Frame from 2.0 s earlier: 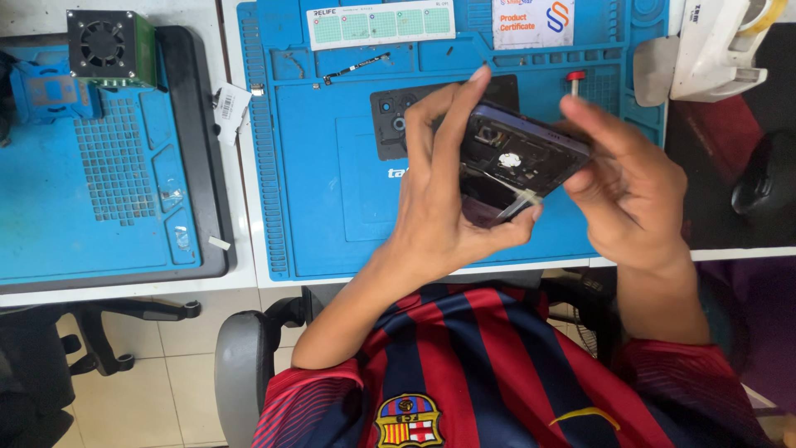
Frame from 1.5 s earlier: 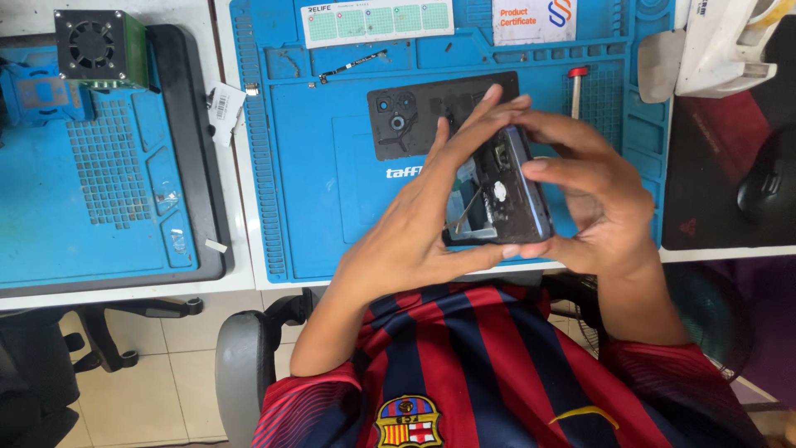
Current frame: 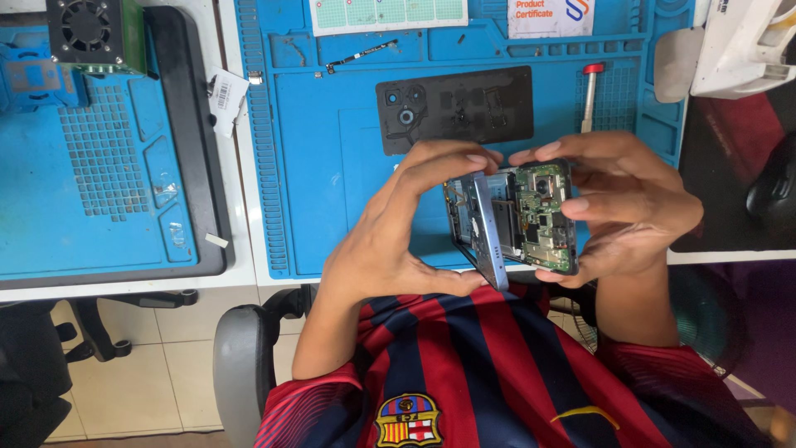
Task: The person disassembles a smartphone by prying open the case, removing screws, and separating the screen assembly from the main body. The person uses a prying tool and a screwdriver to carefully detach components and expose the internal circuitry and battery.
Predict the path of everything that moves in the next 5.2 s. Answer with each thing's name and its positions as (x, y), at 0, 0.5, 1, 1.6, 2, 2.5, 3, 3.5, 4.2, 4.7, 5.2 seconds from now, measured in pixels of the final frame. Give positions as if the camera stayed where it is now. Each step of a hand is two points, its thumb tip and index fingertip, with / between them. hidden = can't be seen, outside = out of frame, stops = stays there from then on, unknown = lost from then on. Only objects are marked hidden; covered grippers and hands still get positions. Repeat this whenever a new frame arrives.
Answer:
smartphone main body with battery and circuit board: (529, 217) (529, 213) (530, 202) (538, 208) (557, 181) (546, 161) (529, 158) (539, 166) (533, 169) (526, 167) (523, 169)
blue-edged phone midframe: (475, 228) (469, 229) (462, 227) (484, 240) (503, 243) (519, 233) (533, 240) (541, 244) (540, 250) (539, 243) (532, 245)
small black part with white adhesive strip: hidden hidden (497, 197) (524, 196) (540, 196) (536, 182) (536, 185) (544, 192) (557, 195) (561, 190) (554, 190)
left hand: (492, 280)/(473, 168) (488, 279)/(457, 162) (481, 276)/(446, 161) (499, 288)/(476, 179) (520, 282)/(485, 178) (545, 247)/(490, 180) (528, 222)/(490, 190) (519, 223)/(507, 201) (516, 216)/(505, 206) (521, 216)/(502, 206) (521, 214)/(494, 203)
right hand: (534, 272)/(565, 196) (543, 268)/(579, 188) (561, 255)/(598, 173) (561, 260)/(587, 184) (583, 201)/(622, 165) (589, 183)/(600, 148) (578, 156)/(578, 141) (575, 158)/(576, 144) (567, 165)/(569, 149) (559, 166)/(575, 149) (561, 164)/(577, 152)

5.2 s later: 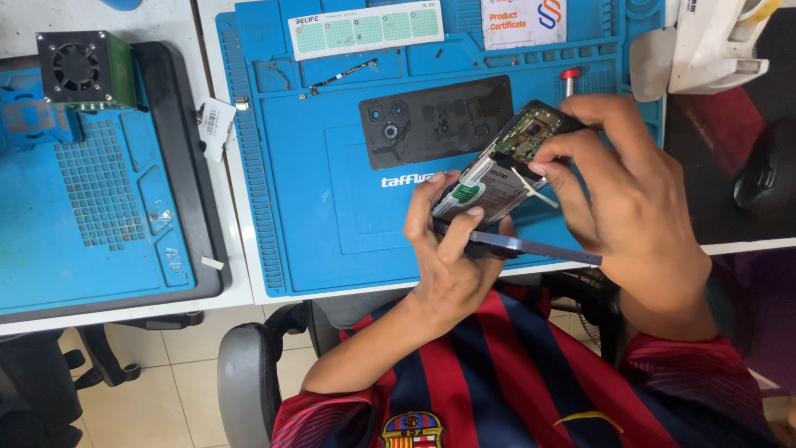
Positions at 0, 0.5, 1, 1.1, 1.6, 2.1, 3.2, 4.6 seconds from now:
smartphone main body with battery and circuit board: (502, 172) (499, 171) (440, 205) (407, 199) (376, 177) (507, 119) (567, 113) (570, 124)
blue-edged phone midframe: (517, 245) (509, 240) (398, 278) (364, 274) (332, 245) (403, 141) (404, 138) (391, 130)
small black part with white adhesive strip: (532, 190) (520, 190) (505, 94) (455, 108) (408, 126) stops
left hand: (507, 215)/(475, 207) (505, 216)/(464, 205) (476, 246)/(379, 228) (455, 246)/(346, 214) (436, 246)/(322, 190) (454, 205)/(393, 93) (336, 152)/(408, 107) (324, 139)/(391, 99)
right hand: (538, 165)/(551, 152) (529, 168)/(537, 155) (532, 62)/(523, 52) (452, 94)/(447, 76) (432, 127)/(412, 100) (534, 151)/(472, 111) (671, 101)/(530, 87) (680, 122)/(537, 104)

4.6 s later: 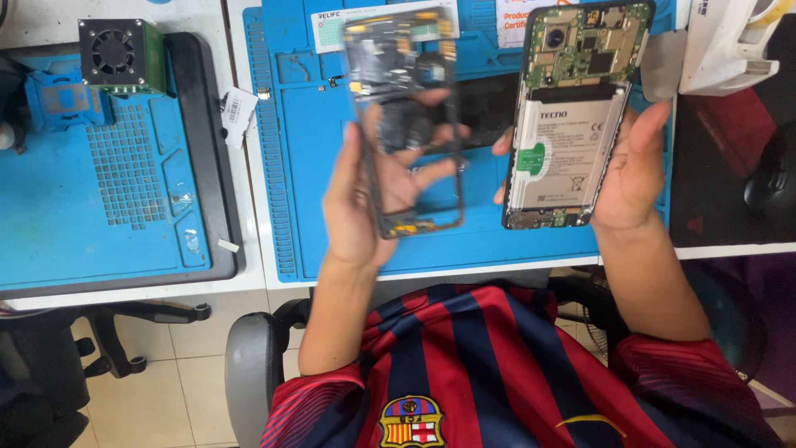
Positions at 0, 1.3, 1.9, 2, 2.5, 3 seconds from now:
smartphone main body with battery and circuit board: (572, 118) (634, 87) (632, 85) stops
blue-edged phone midframe: (405, 122) (332, 164) (384, 157) (431, 128) (464, 116) (462, 114)
left hand: (345, 127)/(407, 95) (294, 209)/(301, 114) (341, 192)/(366, 78) (397, 174)/(408, 47) (441, 169)/(425, 53) (440, 164)/(425, 54)
right hand: (674, 110)/(541, 102) (745, 73)/(618, 59) (745, 70)/(618, 58) (743, 66)/(617, 57) (747, 62)/(615, 60) (733, 62)/(610, 59)

